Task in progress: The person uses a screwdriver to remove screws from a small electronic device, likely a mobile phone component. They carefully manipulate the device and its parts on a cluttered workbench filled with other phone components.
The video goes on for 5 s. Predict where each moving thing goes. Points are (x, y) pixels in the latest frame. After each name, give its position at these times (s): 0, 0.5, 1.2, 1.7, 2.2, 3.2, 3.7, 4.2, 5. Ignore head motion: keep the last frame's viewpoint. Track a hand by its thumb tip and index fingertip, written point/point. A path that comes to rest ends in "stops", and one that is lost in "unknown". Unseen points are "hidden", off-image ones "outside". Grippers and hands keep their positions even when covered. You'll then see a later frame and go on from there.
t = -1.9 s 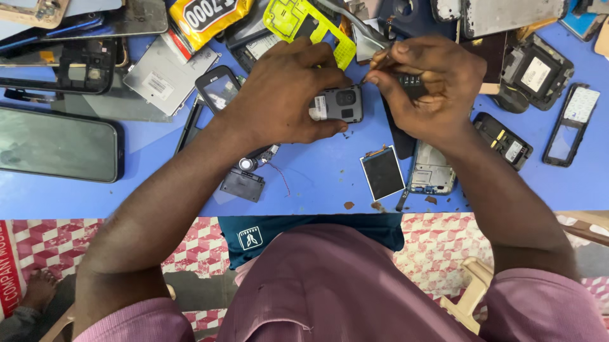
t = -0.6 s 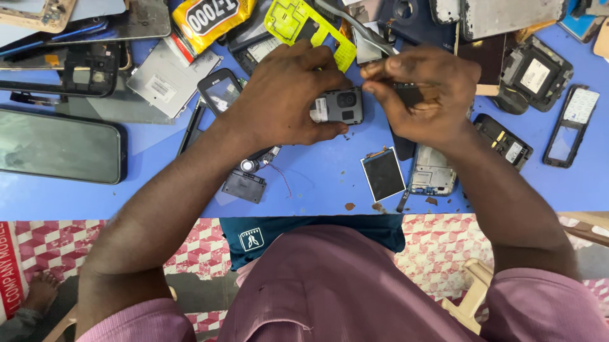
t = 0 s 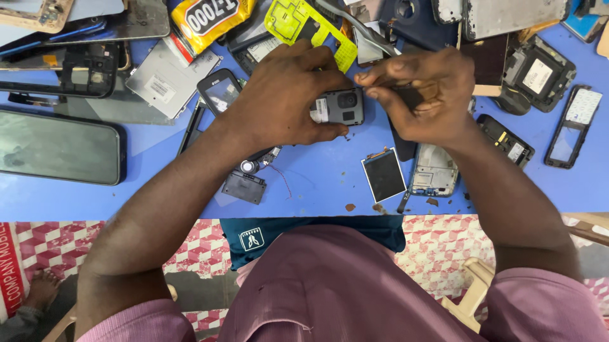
thin copper-coloured screwdriver: (377, 82) (375, 82) (367, 78) (376, 76) (378, 75) (391, 71) (390, 72) (383, 80) (388, 83)
right hand: (374, 89)/(399, 64) (366, 88)/(383, 59) (364, 95)/(384, 58) (368, 102)/(408, 54) (372, 80)/(388, 48) (384, 77)/(427, 51) (386, 90)/(423, 57) (377, 84)/(408, 61) (390, 88)/(412, 80)

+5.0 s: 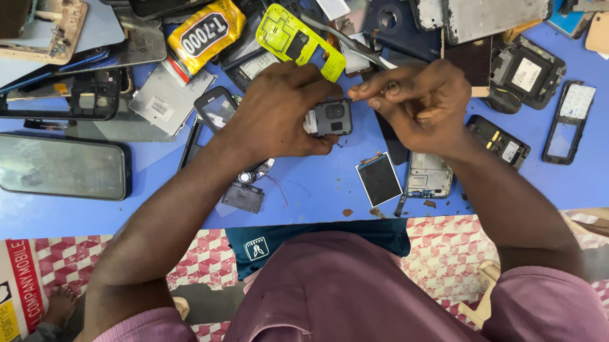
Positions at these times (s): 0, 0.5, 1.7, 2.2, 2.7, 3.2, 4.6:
small dark grey phone body: (326, 119) (324, 116) (337, 106) (340, 109) (340, 109) (316, 113) (323, 111)
thin copper-coloured screwdriver: (373, 93) (377, 92) (382, 97) (386, 100) (387, 85) (385, 77) (357, 124)
left hand: (328, 141)/(338, 96) (327, 140)/(337, 94) (348, 139)/(337, 124) (346, 159)/(342, 148) (339, 136)/(337, 124) (309, 142)/(312, 98) (318, 141)/(319, 95)
right hand: (377, 98)/(394, 88) (381, 97)/(397, 85) (392, 96)/(423, 69) (395, 88)/(425, 57) (393, 82)/(420, 50) (394, 69)/(426, 46) (345, 129)/(370, 124)

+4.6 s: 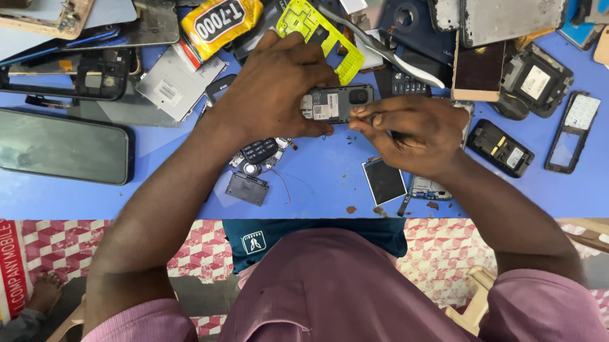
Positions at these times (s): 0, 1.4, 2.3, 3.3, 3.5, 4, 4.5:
thin copper-coloured screwdriver: (369, 119) (365, 104) (363, 110) (364, 103) (366, 117) (365, 115) (364, 108)
right hand: (356, 124)/(383, 119) (352, 115)/(377, 96) (357, 125)/(375, 99) (350, 115)/(374, 89) (373, 116)/(372, 110) (362, 124)/(369, 108) (361, 119)/(368, 94)

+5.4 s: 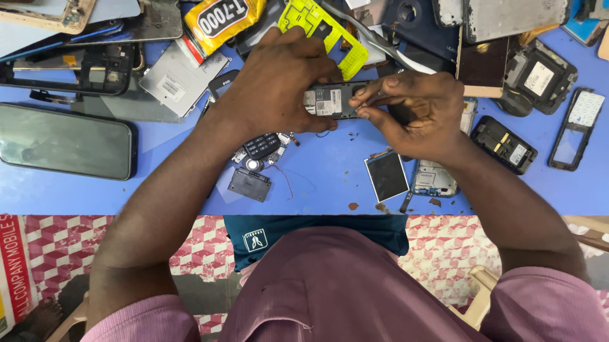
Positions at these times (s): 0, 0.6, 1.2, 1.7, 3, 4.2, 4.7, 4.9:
thin copper-coloured screwdriver: (373, 100) (369, 101) (366, 115) (376, 92) (377, 91) (374, 99) (378, 107) (379, 93)
right hand: (368, 111)/(385, 78) (359, 113)/(374, 91) (363, 116)/(373, 112) (368, 99)/(387, 79) (369, 104)/(389, 84) (371, 114)/(392, 91) (376, 113)/(389, 101) (368, 106)/(392, 83)

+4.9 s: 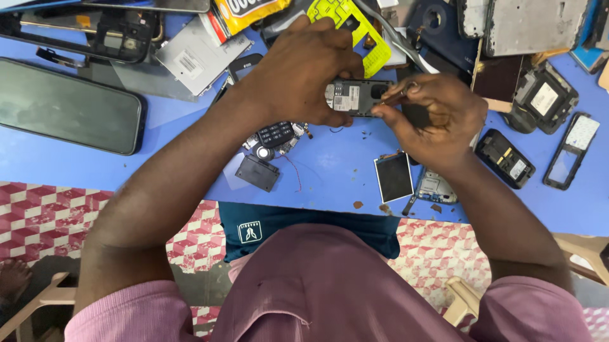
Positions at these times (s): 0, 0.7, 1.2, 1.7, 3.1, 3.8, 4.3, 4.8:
small dark grey phone body: (355, 97) (355, 98) (355, 98) (357, 94) (374, 83) (374, 77) stops
thin copper-coloured screwdriver: (396, 98) (397, 102) (396, 105) (396, 99) (414, 95) (410, 84) (405, 98) (401, 96)
left hand: (345, 124)/(353, 81) (342, 125)/(351, 81) (344, 124)/(352, 80) (347, 120)/(353, 77) (365, 113)/(369, 62) (365, 106)/(366, 59) (366, 104)/(367, 57) (366, 103)/(373, 51)
right hand: (381, 109)/(412, 89) (391, 112)/(419, 96) (387, 114)/(415, 100) (389, 102)/(396, 84) (396, 102)/(404, 94) (397, 93)/(423, 91) (380, 109)/(378, 84) (393, 99)/(375, 83)

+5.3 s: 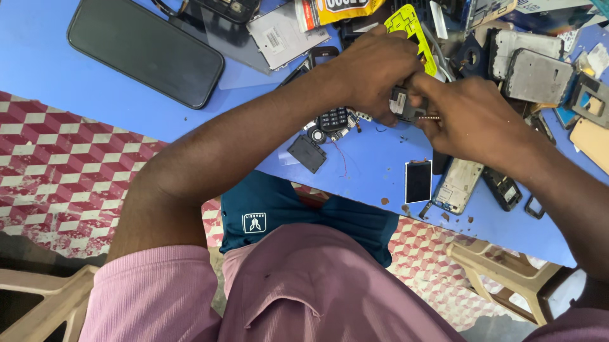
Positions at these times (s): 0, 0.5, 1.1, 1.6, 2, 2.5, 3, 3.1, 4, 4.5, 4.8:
thin copper-coloured screwdriver: (431, 118) (434, 118) (434, 117) (436, 116) (434, 118) (436, 120) (436, 122) (436, 123) (451, 124) (474, 89) (479, 80)
left hand: (388, 125)/(403, 88) (388, 125)/(402, 87) (390, 124)/(401, 88) (390, 123)/(402, 89) (389, 124)/(402, 87) (387, 126)/(401, 88) (386, 128)/(407, 86) (385, 128)/(405, 87) (379, 128)/(401, 92) (387, 118)/(416, 79) (380, 106)/(409, 98)
right hand: (424, 121)/(418, 94) (422, 121)/(414, 96) (421, 122)/(416, 101) (423, 121)/(418, 99) (418, 131)/(416, 102) (424, 125)/(418, 103) (421, 121)/(418, 98) (423, 124)/(419, 100) (429, 124)/(437, 110) (455, 101)/(472, 90) (468, 85)/(478, 76)

